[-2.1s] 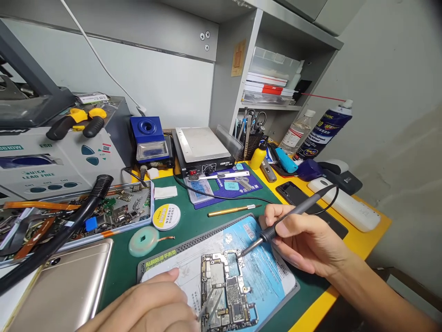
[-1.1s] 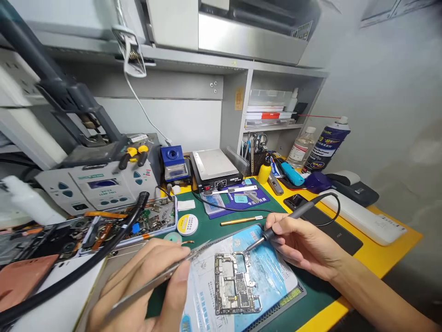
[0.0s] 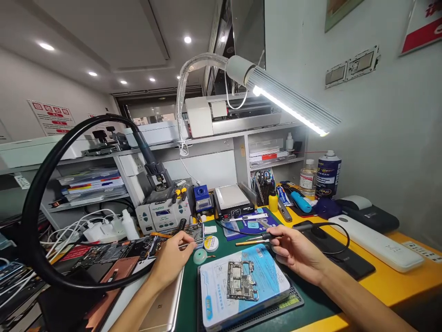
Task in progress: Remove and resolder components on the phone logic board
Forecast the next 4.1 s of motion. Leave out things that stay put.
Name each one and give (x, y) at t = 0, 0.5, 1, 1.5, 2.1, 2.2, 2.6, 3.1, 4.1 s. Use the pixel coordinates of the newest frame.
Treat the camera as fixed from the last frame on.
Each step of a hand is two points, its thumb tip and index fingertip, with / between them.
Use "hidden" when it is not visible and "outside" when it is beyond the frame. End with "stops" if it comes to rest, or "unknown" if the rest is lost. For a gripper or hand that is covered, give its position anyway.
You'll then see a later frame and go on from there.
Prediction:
black soldering iron: (280, 233) (268, 214) (250, 198) (247, 189) (214, 204) (215, 205) (226, 204) (219, 206) (220, 213)
gold-handled craft knife: (250, 243) (250, 243) (250, 243) (250, 243) (250, 243) (250, 243) (250, 243) (250, 243) (252, 227)
phone logic board: (241, 280) (241, 280) (247, 281) (230, 283) stops
left hand: (196, 240)/(194, 237) (199, 248)/(195, 242) (263, 290)/(240, 275) (217, 274)/(220, 253) (218, 203)/(219, 208) (219, 202)/(219, 207) (230, 198)/(229, 206) (225, 200)/(224, 207) (225, 210)/(228, 210)
right hand: (267, 226)/(261, 228) (254, 217)/(250, 219) (238, 197)/(235, 198) (236, 205)/(237, 208) (210, 227)/(222, 228) (211, 225)/(224, 228) (222, 222)/(231, 230) (267, 243)/(265, 239) (250, 233)/(254, 237)

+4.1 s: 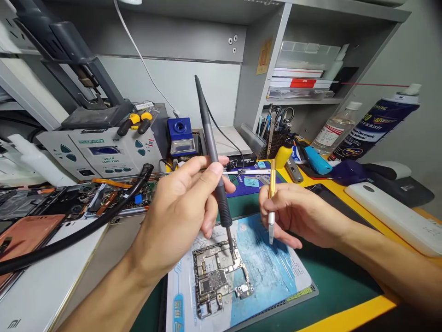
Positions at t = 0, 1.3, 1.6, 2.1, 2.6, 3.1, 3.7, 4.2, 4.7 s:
black soldering iron: (215, 166) (218, 177) (220, 181) (215, 184) (213, 188) (214, 189) (216, 188) (218, 187) (219, 186)
gold-handled craft knife: (272, 198) (268, 213) (271, 222) (274, 235) (273, 248) (281, 266) (282, 264) (285, 270) (284, 270)
left hand: (227, 164)/(230, 162) (229, 181)/(231, 191) (233, 183)/(235, 205) (231, 182)/(227, 206) (230, 183)/(225, 208) (233, 187)/(226, 209) (233, 188)/(233, 202) (229, 188)/(235, 198) (233, 189)/(237, 196)
right hand: (263, 204)/(269, 213) (253, 243)/(263, 249) (255, 261)/(265, 261) (249, 266)/(250, 272) (251, 268)/(250, 282) (253, 280)/(241, 285) (254, 280)/(244, 284) (256, 287)/(240, 287) (255, 286)/(240, 287)

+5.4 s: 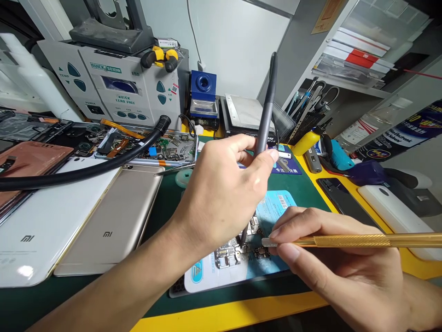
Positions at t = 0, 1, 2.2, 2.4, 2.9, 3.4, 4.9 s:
gold-handled craft knife: (352, 241) (355, 256) (357, 244) (349, 236) (340, 226) (341, 225) (344, 228)
left hand: (279, 150)/(275, 165) (275, 149)/(281, 163) (288, 153)/(282, 168) (282, 150)/(271, 176) (276, 151)/(265, 183) stops
right hand: (280, 254)/(277, 252) (282, 250)/(276, 255) (286, 250)/(281, 253) (283, 241)/(281, 250) (282, 253)/(276, 247) (282, 254)/(277, 248) (283, 260)/(279, 252)

